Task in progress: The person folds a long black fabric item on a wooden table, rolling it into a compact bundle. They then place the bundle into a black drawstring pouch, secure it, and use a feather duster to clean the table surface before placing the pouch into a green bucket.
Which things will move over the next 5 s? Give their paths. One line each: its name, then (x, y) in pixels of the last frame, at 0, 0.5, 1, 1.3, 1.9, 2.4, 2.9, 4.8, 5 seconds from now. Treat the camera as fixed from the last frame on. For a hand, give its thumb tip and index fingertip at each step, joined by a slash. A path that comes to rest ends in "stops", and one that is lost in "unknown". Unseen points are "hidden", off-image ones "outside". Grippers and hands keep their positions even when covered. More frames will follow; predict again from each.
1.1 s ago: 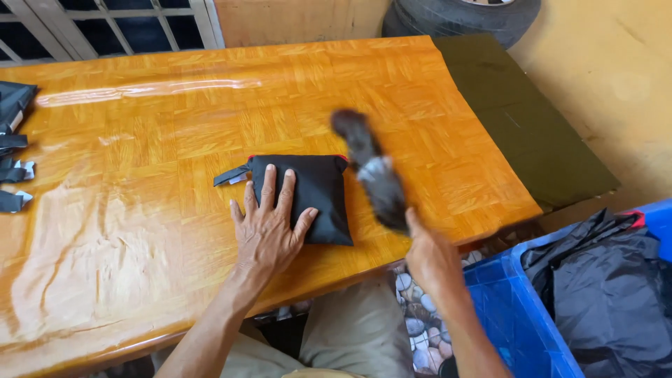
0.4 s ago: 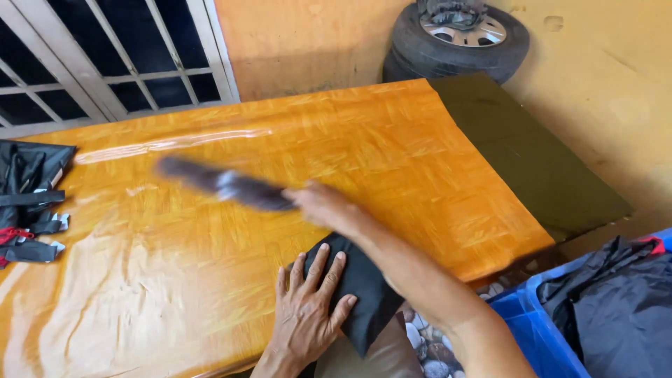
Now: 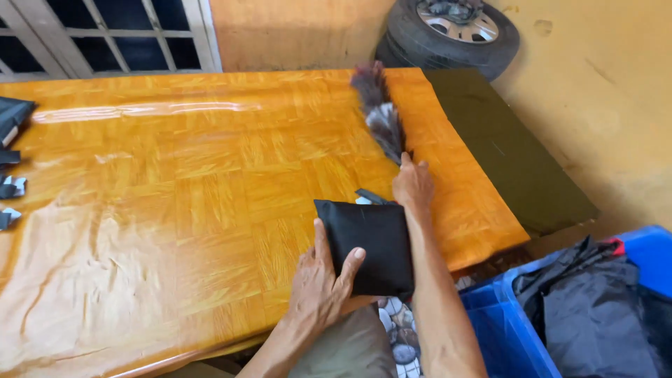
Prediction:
filled black pouch with red zipper: (365, 248) (253, 261) (209, 259) (203, 260) (230, 247) (215, 227) outside hidden hidden
feather duster with blue handle: (385, 126) (403, 138) (376, 172) (422, 176) (422, 176) hidden hidden (411, 161) (285, 146)
left hand: (357, 250)/(316, 219) (246, 263)/(190, 219) (213, 270)/(131, 229) (156, 259)/(132, 238) (213, 245)/(200, 261) (198, 259)/(147, 219) outside outside (123, 338)/(93, 306)
right hand: (407, 168)/(403, 150) (435, 190)/(426, 172) (420, 225)/(411, 198) (353, 225)/(349, 188) (256, 176)/(258, 193) (238, 198)/(236, 177) outside (409, 216)/(417, 202) (301, 208)/(297, 194)

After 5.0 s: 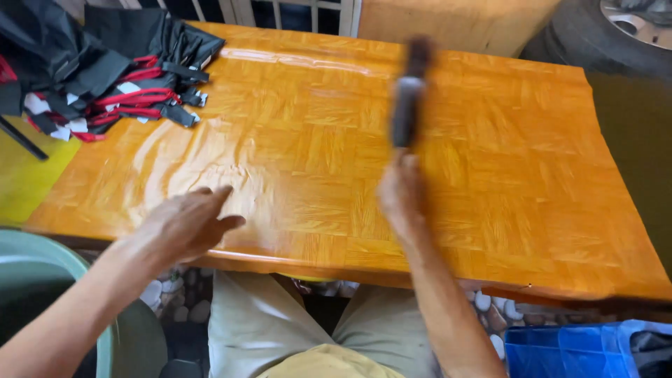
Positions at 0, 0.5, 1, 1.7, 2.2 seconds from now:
feather duster with blue handle: (407, 105) (446, 96) (327, 213) (627, 146) outside
left hand: (242, 219)/(228, 191) (304, 232)/(294, 217) (388, 128)/(381, 98) (404, 233)/(424, 183) (474, 329)/(516, 272)
right hand: (399, 174)/(399, 160) (459, 163)/(457, 156) (377, 294)/(367, 259) (621, 223)/(627, 187) outside

